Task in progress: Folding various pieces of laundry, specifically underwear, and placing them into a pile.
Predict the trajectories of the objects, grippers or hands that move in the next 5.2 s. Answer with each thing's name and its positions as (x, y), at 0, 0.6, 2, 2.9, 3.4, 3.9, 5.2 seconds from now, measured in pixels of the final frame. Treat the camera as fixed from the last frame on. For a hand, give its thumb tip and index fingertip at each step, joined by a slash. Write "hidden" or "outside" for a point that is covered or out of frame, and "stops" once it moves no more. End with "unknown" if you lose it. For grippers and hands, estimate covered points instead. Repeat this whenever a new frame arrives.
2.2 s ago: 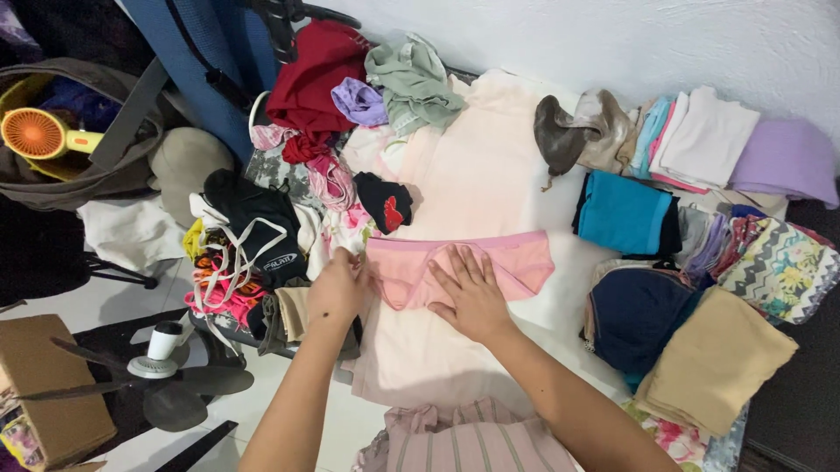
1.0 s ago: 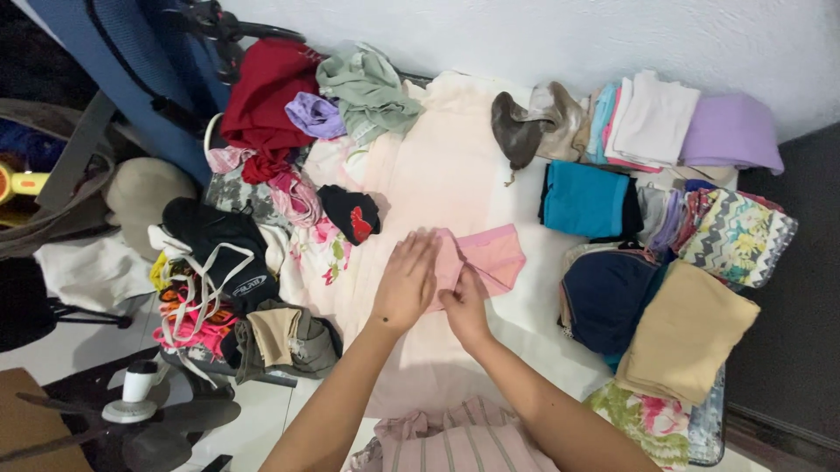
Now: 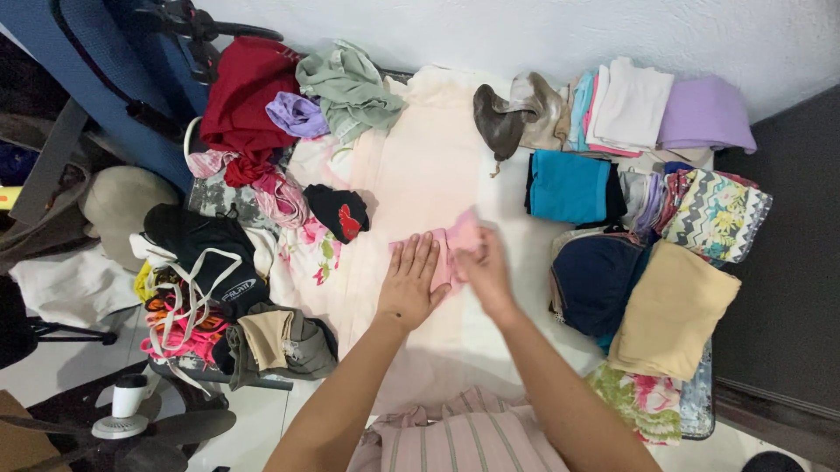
pink underwear: (444, 253) (421, 253) (526, 211) (563, 195) stops
black underwear with red heart: (337, 212) (337, 212) (337, 212) (332, 221) (378, 242) (412, 280) (402, 293)
left hand: (448, 285)/(433, 242) (409, 252)/(391, 253) (409, 203)/(412, 210) (308, 216)/(298, 198) (370, 221)/(357, 200) (391, 272)/(364, 263) (326, 351)/(320, 340)
right hand: (458, 252)/(469, 228) (415, 294)/(418, 244) (548, 180)/(547, 181) (524, 205)/(549, 171) (391, 229)/(392, 192) (416, 281)/(437, 260) (499, 312)/(483, 304)

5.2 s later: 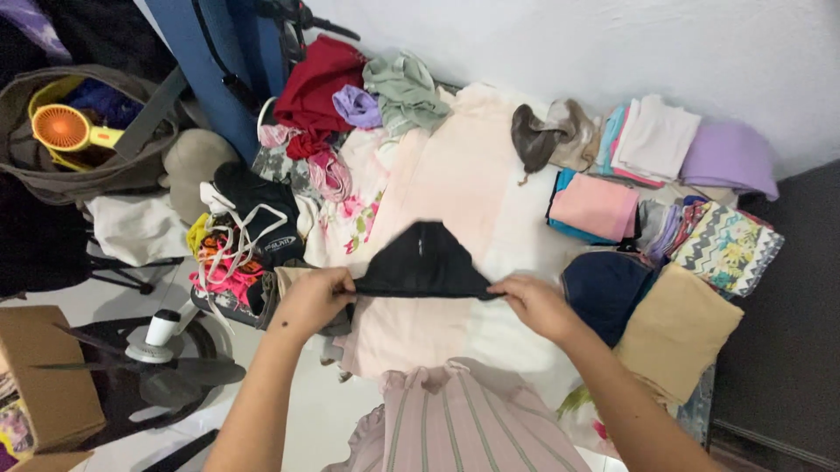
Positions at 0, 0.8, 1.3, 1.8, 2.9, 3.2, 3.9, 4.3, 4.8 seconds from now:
black underwear with red heart: (423, 267) (422, 243) (457, 199) (435, 247) (412, 230) (415, 225) (399, 210) (406, 217) (393, 203)
left hand: (350, 298)/(347, 288) (369, 219)/(372, 201) (435, 207)/(434, 194) (410, 276)/(416, 277) (378, 217)/(375, 204) (405, 217)/(392, 217) (403, 250)/(400, 245) (414, 245)/(410, 240) (395, 221)/(379, 208)
right hand: (508, 296)/(494, 286) (478, 229)/(484, 211) (497, 215)/(499, 211) (462, 332)/(453, 320) (428, 237)/(425, 232) (424, 232)/(428, 230) (410, 240)/(406, 225) (436, 273)/(421, 249) (400, 198)/(400, 177)

